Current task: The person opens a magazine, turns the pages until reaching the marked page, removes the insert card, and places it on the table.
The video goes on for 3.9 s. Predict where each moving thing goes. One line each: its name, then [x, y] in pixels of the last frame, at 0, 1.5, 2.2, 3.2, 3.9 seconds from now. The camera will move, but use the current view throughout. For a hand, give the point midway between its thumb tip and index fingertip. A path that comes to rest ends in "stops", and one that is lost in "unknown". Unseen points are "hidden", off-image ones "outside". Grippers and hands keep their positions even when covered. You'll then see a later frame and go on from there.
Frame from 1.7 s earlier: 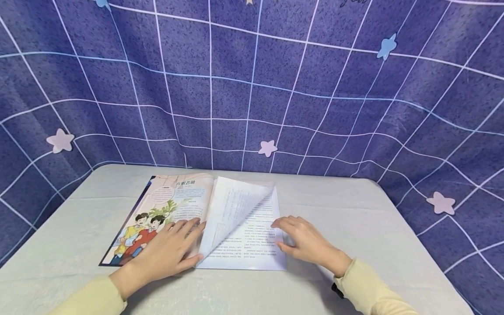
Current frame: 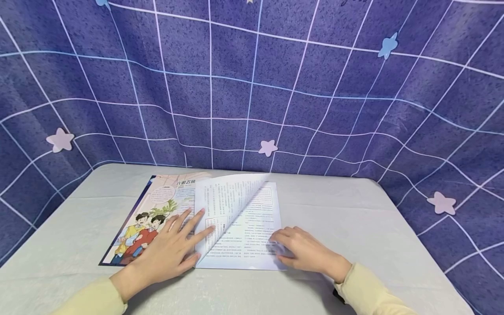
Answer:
right hand: [268, 250] [267, 262] [268, 262] [271, 264] [272, 263]

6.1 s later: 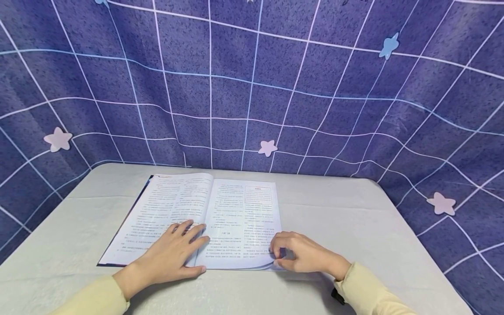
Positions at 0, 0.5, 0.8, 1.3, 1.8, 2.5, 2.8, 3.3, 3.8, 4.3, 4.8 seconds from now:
left hand: [203, 252] [203, 253] [204, 253] [207, 253] [208, 252] [208, 249] [207, 246] [205, 242] [203, 240] [200, 234] [199, 233]
right hand: [271, 261] [271, 256] [269, 253] [267, 243] [266, 238] [268, 233] [271, 228] [271, 229] [269, 239] [266, 248] [266, 253]

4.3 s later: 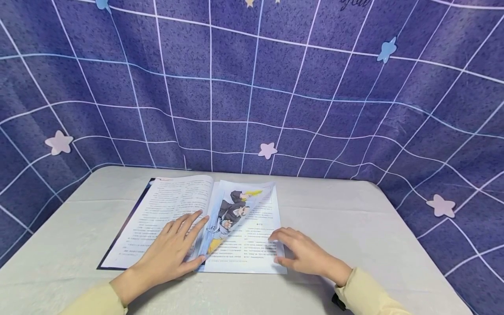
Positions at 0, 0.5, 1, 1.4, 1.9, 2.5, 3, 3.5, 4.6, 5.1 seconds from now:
left hand: [201, 237] [200, 236] [201, 238] [201, 240] [201, 241] [202, 244] [203, 243] [204, 242] [202, 245] [200, 249]
right hand: [267, 251] [266, 256] [265, 259] [265, 260] [266, 264] [267, 264] stops

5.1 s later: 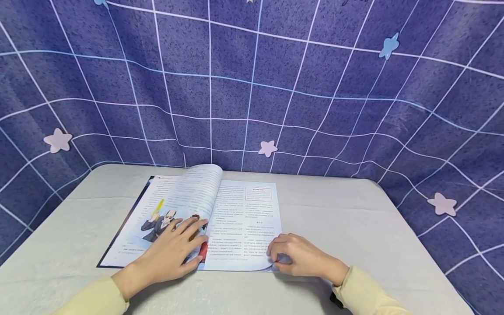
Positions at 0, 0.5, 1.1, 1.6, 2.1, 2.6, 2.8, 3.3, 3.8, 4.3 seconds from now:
right hand: [270, 265] [270, 261] [268, 254] [267, 243] [266, 238] [266, 237] [266, 237] [268, 231] [271, 224] [268, 233]

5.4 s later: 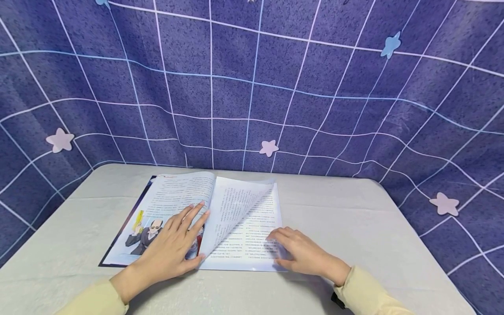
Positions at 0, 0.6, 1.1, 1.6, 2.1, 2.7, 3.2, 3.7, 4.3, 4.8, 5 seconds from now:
left hand: [200, 235] [203, 237] [202, 240] [202, 241] [203, 243] [204, 243] [206, 244] [203, 243] [200, 245] stops
right hand: [266, 251] [266, 256] [266, 259] [266, 260] [267, 261] [268, 261] [269, 260] [271, 258] [271, 255] [270, 251] [270, 249]

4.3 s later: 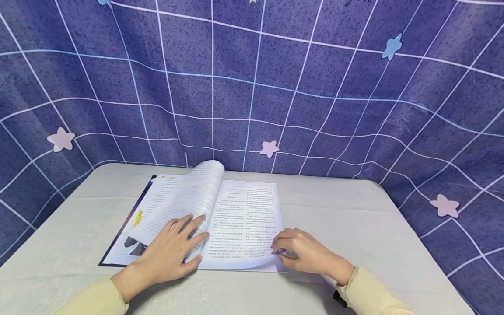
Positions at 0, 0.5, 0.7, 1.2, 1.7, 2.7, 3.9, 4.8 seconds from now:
right hand: [271, 256] [270, 251] [270, 250] [269, 244] [267, 239] [268, 235] [269, 233] [268, 252]

